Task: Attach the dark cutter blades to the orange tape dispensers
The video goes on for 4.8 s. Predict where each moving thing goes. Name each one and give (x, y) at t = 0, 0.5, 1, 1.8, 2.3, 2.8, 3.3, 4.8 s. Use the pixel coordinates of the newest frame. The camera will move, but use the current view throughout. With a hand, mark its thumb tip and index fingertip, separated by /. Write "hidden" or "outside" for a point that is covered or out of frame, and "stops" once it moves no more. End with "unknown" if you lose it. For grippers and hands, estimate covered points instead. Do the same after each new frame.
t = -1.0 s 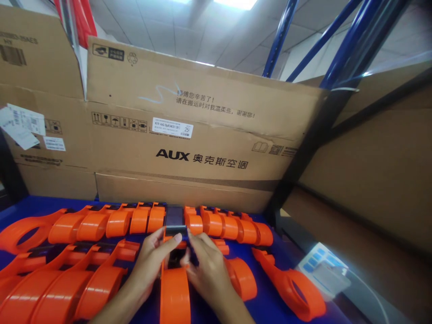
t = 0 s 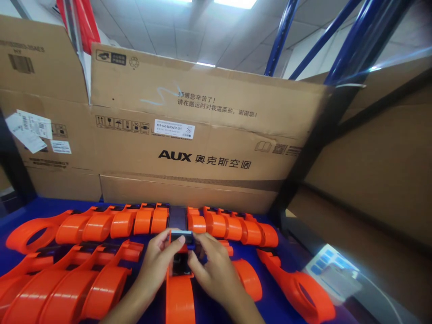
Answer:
orange tape dispenser: (179, 288) (170, 289) (170, 288) (177, 290) (170, 289) (177, 294) (179, 294) (155, 285)
small blue plastic clip: (190, 239) (205, 232) (190, 250) hidden hidden hidden hidden hidden
left hand: (185, 235)/(186, 237) (177, 231)/(178, 237) (176, 230)/(174, 237) (181, 234)/(180, 234) (173, 234)/(174, 233) (181, 238)/(181, 242) (186, 240)/(184, 238) (155, 217)/(167, 239)
right hand: (194, 249)/(187, 242) (207, 231)/(202, 240) (192, 252)/(184, 247) (190, 244)/(184, 230) (191, 244)/(186, 237) (185, 256)/(178, 247) (189, 238)/(186, 235) (182, 263)/(177, 268)

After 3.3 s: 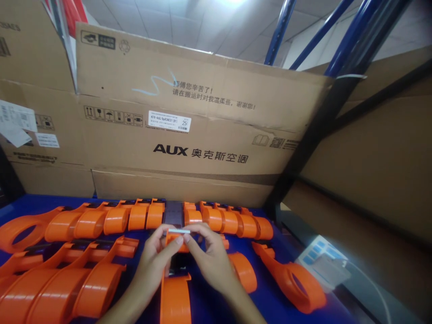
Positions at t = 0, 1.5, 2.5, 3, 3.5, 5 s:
orange tape dispenser: (175, 288) (150, 281) (187, 242) (284, 272) hidden (269, 283)
orange tape dispenser: (212, 217) (212, 217) (212, 217) (212, 217) (212, 217) (208, 201)
left hand: (182, 235)/(180, 233) (150, 212)/(162, 235) (154, 215)/(164, 218) (162, 220)/(169, 223) (163, 221)/(169, 222) (170, 221)/(172, 215)
right hand: (185, 232)/(182, 230) (178, 257)/(173, 263) (196, 247)/(193, 228) (276, 248)/(280, 255) unknown

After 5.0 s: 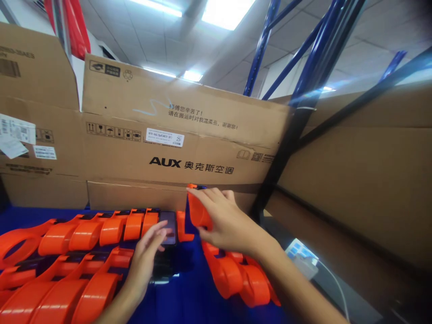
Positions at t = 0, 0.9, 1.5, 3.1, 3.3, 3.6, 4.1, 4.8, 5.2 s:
orange tape dispenser: (199, 209) (159, 267) (170, 274) hidden hidden (164, 284) (168, 289) (167, 286) (167, 285)
dark cutter blade: hidden (168, 219) (171, 225) hidden hidden (171, 229) (170, 234) (167, 233) (166, 233)
right hand: (203, 225)/(187, 191) (176, 230)/(177, 231) (179, 241)/(178, 245) (203, 272)/(195, 280) (197, 267)/(193, 275) (182, 245)/(180, 227) (180, 247)/(176, 232) (177, 247)/(173, 227) (180, 252)/(171, 231)

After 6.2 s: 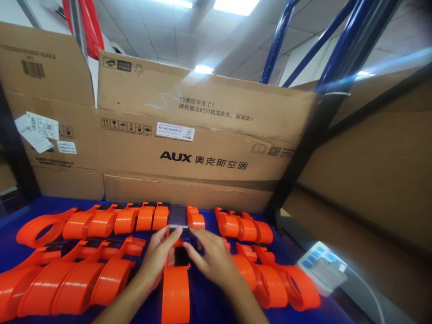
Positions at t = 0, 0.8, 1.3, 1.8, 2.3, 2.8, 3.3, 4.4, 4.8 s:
orange tape dispenser: (175, 283) (171, 287) (173, 284) (176, 285) (173, 284) (173, 285) (175, 286) (176, 281) (168, 277)
dark cutter blade: (178, 230) (176, 231) (175, 228) (177, 230) (181, 230) (176, 225) (179, 227) (192, 225) (194, 223)
small blue plastic clip: hidden (205, 232) (195, 240) hidden hidden hidden hidden hidden hidden
left hand: (180, 227)/(181, 234) (178, 228)/(180, 239) (177, 226)/(175, 236) (179, 227)/(177, 237) (177, 223)/(178, 235) (175, 225)/(174, 236) (178, 227)/(177, 236) (182, 231)/(180, 221) (176, 225)/(176, 218)
right hand: (188, 243)/(185, 228) (204, 230)/(197, 240) (193, 239)/(187, 235) (191, 241)/(187, 241) (188, 238)/(182, 225) (188, 240)/(184, 235) (192, 232)/(186, 230) (197, 225)/(196, 226) (201, 223)/(199, 226)

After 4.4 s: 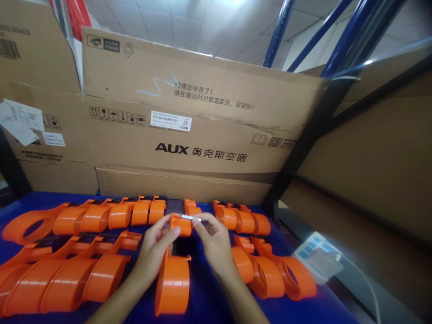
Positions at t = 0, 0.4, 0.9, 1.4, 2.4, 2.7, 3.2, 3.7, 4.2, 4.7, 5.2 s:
orange tape dispenser: (173, 274) (165, 269) (144, 251) (160, 245) (213, 211) (212, 215) stops
orange tape dispenser: (226, 216) (226, 216) (226, 216) (226, 216) (226, 216) (226, 216) (229, 215) (228, 215) (228, 215) (229, 212) (218, 202)
left hand: (178, 225)/(177, 214) (172, 219)/(173, 211) (145, 207)/(149, 224) (151, 208)/(153, 212) (159, 212)/(162, 213) (156, 212)/(162, 213) (157, 213)/(163, 215) (159, 214)/(164, 215) (160, 214)/(164, 214) (160, 214)/(165, 216) (169, 216)/(171, 210)
right hand: (194, 218)/(193, 219) (198, 216)/(196, 219) (174, 247)/(172, 252) (184, 235)/(176, 232) (214, 206)/(220, 200) (211, 208)/(218, 201) (232, 212)/(233, 207) (224, 221)/(232, 207) (225, 217)/(229, 208) (230, 210)/(235, 210) (219, 219)/(232, 228)

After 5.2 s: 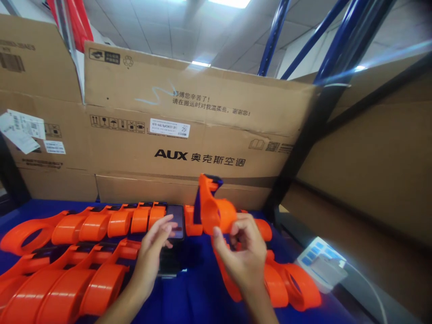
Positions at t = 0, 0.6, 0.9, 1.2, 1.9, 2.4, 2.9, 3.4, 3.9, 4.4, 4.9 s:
orange tape dispenser: (216, 210) (160, 259) (159, 272) (162, 281) (167, 280) (165, 281) (163, 283) (162, 284) (164, 292) (160, 294) (168, 290)
dark cutter blade: (213, 180) (179, 211) (179, 217) (177, 222) (175, 222) (175, 222) (176, 223) (176, 224) (177, 232) (174, 230) (173, 229)
right hand: (219, 226)/(232, 236) (194, 226)/(193, 231) (185, 230)/(187, 239) (183, 237)/(183, 244) (185, 237)/(178, 242) (189, 252)/(183, 248) (187, 271)/(179, 272) (184, 239)/(184, 224) (187, 245)/(181, 237) (184, 244)/(180, 230) (191, 244)/(181, 226)

